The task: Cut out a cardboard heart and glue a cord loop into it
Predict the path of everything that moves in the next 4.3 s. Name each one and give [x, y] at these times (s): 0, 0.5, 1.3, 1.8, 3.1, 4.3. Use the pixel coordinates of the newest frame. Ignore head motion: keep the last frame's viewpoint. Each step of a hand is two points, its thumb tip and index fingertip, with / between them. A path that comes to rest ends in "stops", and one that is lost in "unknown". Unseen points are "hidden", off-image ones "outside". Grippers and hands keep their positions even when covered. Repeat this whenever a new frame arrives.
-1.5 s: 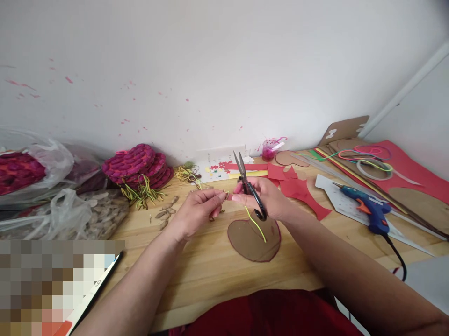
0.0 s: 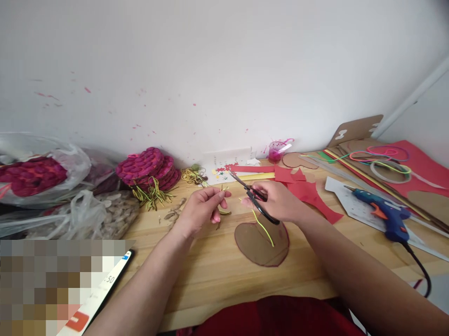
black-handled scissors: [253, 196] [247, 205] [247, 206] [248, 204] stops
left hand: [229, 192]/[229, 199] [229, 196]/[233, 199] [227, 196]/[230, 202] [226, 198]/[228, 204] [226, 199]/[228, 205] [223, 196]/[225, 207]
right hand: [242, 203]/[257, 202] [239, 220]/[253, 212] [245, 212]/[258, 213] [240, 215]/[254, 210] [242, 209]/[256, 206] [236, 207]/[261, 209]

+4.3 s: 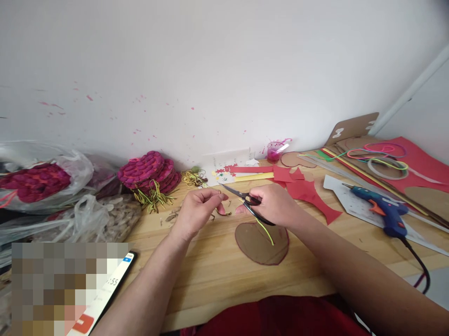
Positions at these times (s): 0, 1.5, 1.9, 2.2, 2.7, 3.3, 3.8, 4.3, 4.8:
black-handled scissors: [248, 201] [245, 206] [249, 199] [250, 202] [247, 204] [246, 206] [249, 190] [282, 204] [291, 196]
yellow cord: [260, 222] [268, 235] [260, 223] [260, 223] [265, 229] [267, 232] [257, 219] stops
left hand: [223, 197]/[225, 208] [221, 199]/[225, 206] [224, 194]/[225, 200] [227, 193]/[229, 199] [226, 199]/[231, 202] [226, 200]/[229, 205] [222, 187]/[225, 191] [225, 203]/[226, 202] [215, 204]/[211, 204]
right hand: [235, 208]/[260, 208] [231, 213]/[257, 214] [235, 204]/[257, 207] [236, 208]/[254, 206] [236, 212]/[254, 207] [236, 213]/[255, 211] [244, 202]/[257, 198] [277, 211]/[290, 213] [296, 201]/[300, 202]

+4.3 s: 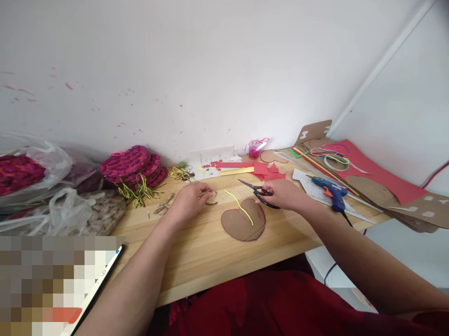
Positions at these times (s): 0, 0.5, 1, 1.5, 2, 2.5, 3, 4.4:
black-handled scissors: [260, 191] [267, 186] stops
brown and yellow twisted cord piece: [210, 202] [203, 198] [193, 200] [193, 200] [193, 200] [193, 200] [193, 200] hidden
left hand: [212, 193]/[212, 193] [202, 196]/[199, 196] [190, 190]/[194, 180] [188, 177]/[191, 176] [186, 175]/[188, 171] [187, 175]/[189, 171] [188, 176]/[189, 171] [213, 188]/[216, 205]
right hand: [256, 198]/[266, 199] [271, 190]/[275, 191] [218, 196]/[219, 191] [213, 190]/[213, 191] [219, 188]/[219, 188] [217, 186]/[215, 190] [217, 188]/[218, 189] [231, 194]/[232, 196]

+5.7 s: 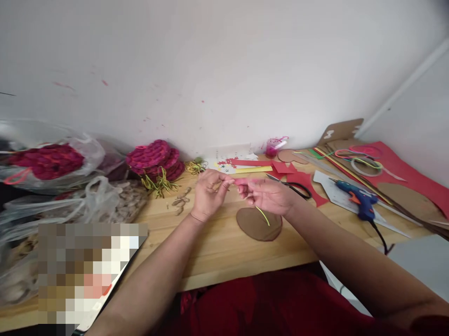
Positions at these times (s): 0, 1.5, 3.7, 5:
yellow cord: [261, 211] [268, 220] [256, 206] [257, 197]
left hand: [234, 181]/[232, 184] [235, 187]/[242, 188] [221, 186]/[218, 190] [250, 214]/[248, 216]

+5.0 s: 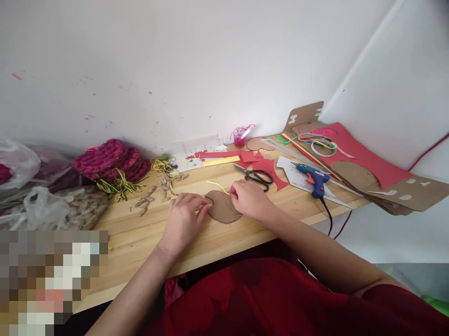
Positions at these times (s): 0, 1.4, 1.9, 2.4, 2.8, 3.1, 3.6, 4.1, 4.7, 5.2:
yellow cord: [221, 188] [220, 204] [222, 208] [232, 194] [225, 201] [225, 206] [229, 205] [229, 199] [223, 190] [221, 187]
left hand: [209, 205]/[209, 207] [224, 194]/[224, 193] [224, 193]/[223, 195] [197, 208]/[197, 204] [221, 204]/[222, 209] [234, 206]/[231, 209] [233, 197]/[227, 205] [241, 210]/[234, 211] [233, 194]/[224, 196] [227, 189]/[219, 194]
right hand: [233, 194]/[232, 195] [219, 209]/[215, 221] [218, 217]/[221, 225] [226, 200]/[226, 207] [220, 211]/[222, 218] [223, 220]/[224, 225] [226, 218]/[230, 225] [230, 218]/[230, 224] [268, 203]/[267, 209] [308, 184]/[322, 187]

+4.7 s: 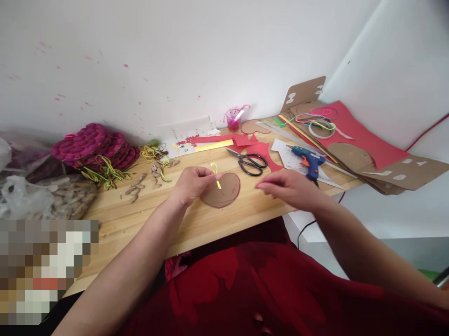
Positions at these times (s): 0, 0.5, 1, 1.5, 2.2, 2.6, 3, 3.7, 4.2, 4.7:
blue hot glue gun: [309, 160] [312, 158] [322, 148] [244, 168] [238, 167] [237, 168] [237, 168] [236, 170] [238, 170] [242, 172]
left hand: [224, 178]/[216, 180] [219, 173]/[212, 179] [216, 171]/[211, 177] [213, 171]/[210, 177] [213, 172]/[211, 177] [213, 172]/[210, 177] [213, 172]/[210, 177] [213, 172]/[210, 178] [214, 171]/[211, 178] [219, 170]/[214, 177]
right hand: [260, 186]/[260, 192] [304, 167]/[318, 169] [307, 167]/[309, 162] [244, 180]/[253, 187] [239, 179]/[247, 183] [240, 180]/[247, 183] [240, 180]/[251, 185] [239, 182]/[255, 188] [239, 182]/[253, 188] [244, 183]/[257, 190]

